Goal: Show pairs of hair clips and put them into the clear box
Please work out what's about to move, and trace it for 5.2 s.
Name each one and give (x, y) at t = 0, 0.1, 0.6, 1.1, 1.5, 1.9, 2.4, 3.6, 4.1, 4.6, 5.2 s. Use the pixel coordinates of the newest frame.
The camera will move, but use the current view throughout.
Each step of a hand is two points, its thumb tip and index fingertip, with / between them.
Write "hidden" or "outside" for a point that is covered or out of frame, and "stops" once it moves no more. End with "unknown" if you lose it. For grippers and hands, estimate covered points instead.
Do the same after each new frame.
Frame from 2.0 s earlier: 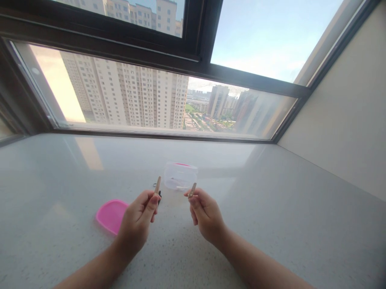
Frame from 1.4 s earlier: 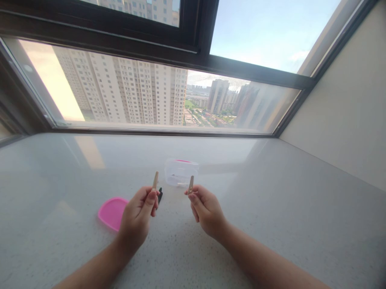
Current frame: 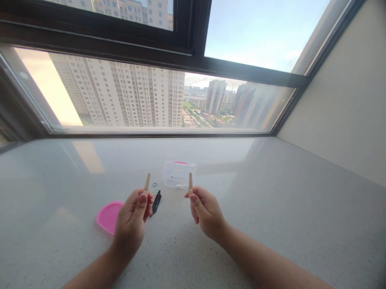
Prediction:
gold hair clip: (147, 185) (148, 185) (154, 192) (149, 187) (145, 185) (146, 185) (151, 187) (154, 189) (154, 192) (154, 190) (149, 191)
gold hair clip: (191, 185) (190, 185) (187, 198) (188, 189) (192, 186) (191, 185) (188, 186) (190, 189) (187, 193) (190, 184) (195, 183)
left hand: (146, 194)/(152, 201) (146, 193)/(152, 201) (144, 199)/(154, 209) (147, 196)/(151, 205) (146, 194)/(150, 200) (146, 194)/(151, 199) (150, 194)/(156, 200) (153, 195)/(155, 196) (152, 198)/(159, 200) (152, 195)/(157, 198) (148, 194)/(152, 190)
right hand: (191, 192)/(187, 199) (192, 193)/(185, 200) (189, 204)/(180, 206) (187, 198)/(184, 202) (190, 196)/(188, 201) (189, 196)/(189, 202) (189, 195)/(184, 202) (188, 195)/(188, 198) (188, 196)/(181, 197) (191, 194)/(185, 197) (195, 192)/(190, 193)

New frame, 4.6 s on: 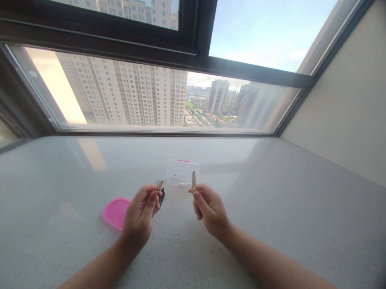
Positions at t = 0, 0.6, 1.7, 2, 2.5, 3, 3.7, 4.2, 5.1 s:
gold hair clip: (194, 182) (199, 181) (198, 177) (186, 195) (191, 187) (191, 191) (197, 180) (193, 185) (197, 181)
left hand: (157, 192)/(162, 195) (153, 191)/(156, 187) (155, 189)/(158, 194) (155, 189)/(159, 190) (156, 190)/(161, 191) (156, 189)/(161, 189) (160, 191)/(163, 190) (159, 190)/(162, 190) (154, 188)/(158, 187)
right hand: (195, 191)/(189, 195) (199, 189)/(194, 191) (198, 184)/(194, 190) (188, 203)/(184, 206) (192, 194)/(188, 197) (193, 197)/(188, 198) (198, 188)/(192, 189) (195, 191)/(190, 194) (198, 188)/(192, 191)

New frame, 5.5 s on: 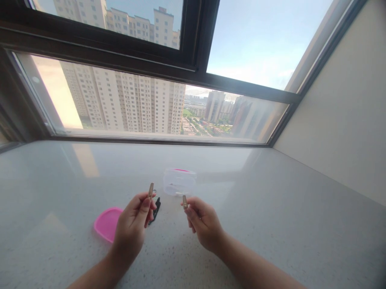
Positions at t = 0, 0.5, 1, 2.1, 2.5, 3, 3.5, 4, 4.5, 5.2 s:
gold hair clip: (151, 191) (150, 192) (150, 192) (151, 191) (151, 190) (153, 190) (155, 191) (156, 194) (157, 197) (158, 197)
gold hair clip: (185, 202) (195, 192) (198, 192) (201, 186) (202, 188) (199, 189) (191, 193) (190, 195) (191, 192) (185, 202)
left hand: (151, 198)/(155, 197) (151, 199)/(154, 197) (152, 198)/(155, 197) (151, 198)/(154, 197) (150, 198)/(154, 197) (151, 199)/(155, 200) (154, 203)/(156, 202) (154, 204)/(157, 205) (159, 207)/(158, 207) (160, 204)/(158, 206)
right hand: (186, 208)/(183, 211) (195, 199)/(190, 199) (198, 198)/(192, 198) (201, 193)/(195, 195) (201, 195)/(195, 195) (199, 199)/(193, 199) (193, 201)/(191, 210) (190, 205)/(191, 215) (190, 201)/(190, 209) (185, 216)/(188, 222)

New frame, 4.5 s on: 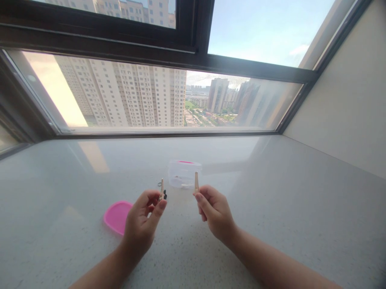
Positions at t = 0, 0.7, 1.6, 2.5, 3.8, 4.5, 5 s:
gold hair clip: (197, 184) (191, 194) (194, 190) (198, 182) (187, 195) (199, 185) (190, 190)
right hand: (196, 193)/(196, 200) (191, 208)/(195, 214) (194, 200)/(197, 209) (198, 192)/(199, 200) (190, 206)/(192, 212) (200, 195)/(196, 199) (192, 199)/(189, 205)

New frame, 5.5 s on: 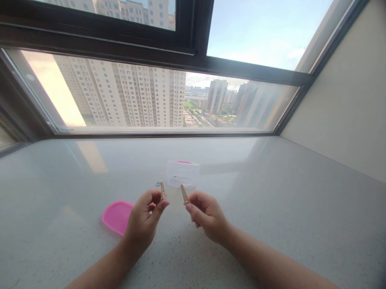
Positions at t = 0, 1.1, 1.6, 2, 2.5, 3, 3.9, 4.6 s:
gold hair clip: (163, 192) (161, 186) (163, 188) (164, 189) (156, 185) (157, 185) (162, 191) (158, 188)
gold hair clip: (185, 196) (193, 185) (186, 190) (183, 195) (194, 183) (193, 184) (186, 194) (192, 185)
left hand: (167, 199)/(166, 201) (162, 196)/(165, 199) (162, 195)/(165, 202) (163, 196)/(165, 205) (159, 194)/(161, 198) (159, 194)/(161, 198) (163, 202)/(166, 205) (164, 197)/(164, 201)
right hand: (185, 207)/(187, 209) (194, 194)/(189, 199) (187, 198)/(188, 206) (186, 204)/(188, 212) (196, 192)/(192, 197) (194, 192)/(191, 199) (187, 201)/(184, 205) (193, 194)/(193, 202)

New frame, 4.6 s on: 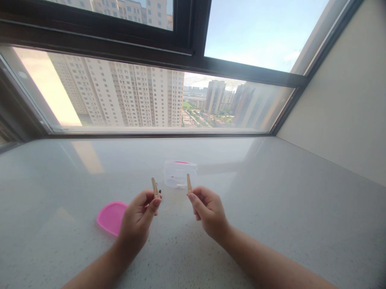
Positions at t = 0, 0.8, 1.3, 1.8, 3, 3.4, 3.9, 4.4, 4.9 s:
gold hair clip: (155, 189) (155, 187) (160, 191) (159, 190) (158, 189) (159, 189) (168, 197) (171, 201) (167, 196)
gold hair clip: (189, 185) (190, 185) (180, 193) (183, 196) (185, 187) (180, 194) (175, 206) (174, 216) (181, 199)
left hand: (160, 197)/(161, 202) (154, 196)/(160, 199) (156, 199)/(161, 206) (156, 198)/(161, 205) (159, 198)/(160, 205) (161, 199)/(161, 206) (168, 206)/(168, 215) (171, 211)/(171, 220) (167, 204)/(168, 212)
right hand: (190, 194)/(190, 202) (192, 193)/(186, 199) (182, 203)/(182, 209) (183, 202)/(181, 203) (188, 193)/(190, 203) (185, 201)/(187, 210) (178, 211)/(180, 220) (172, 229)/(177, 232) (179, 209)/(183, 216)

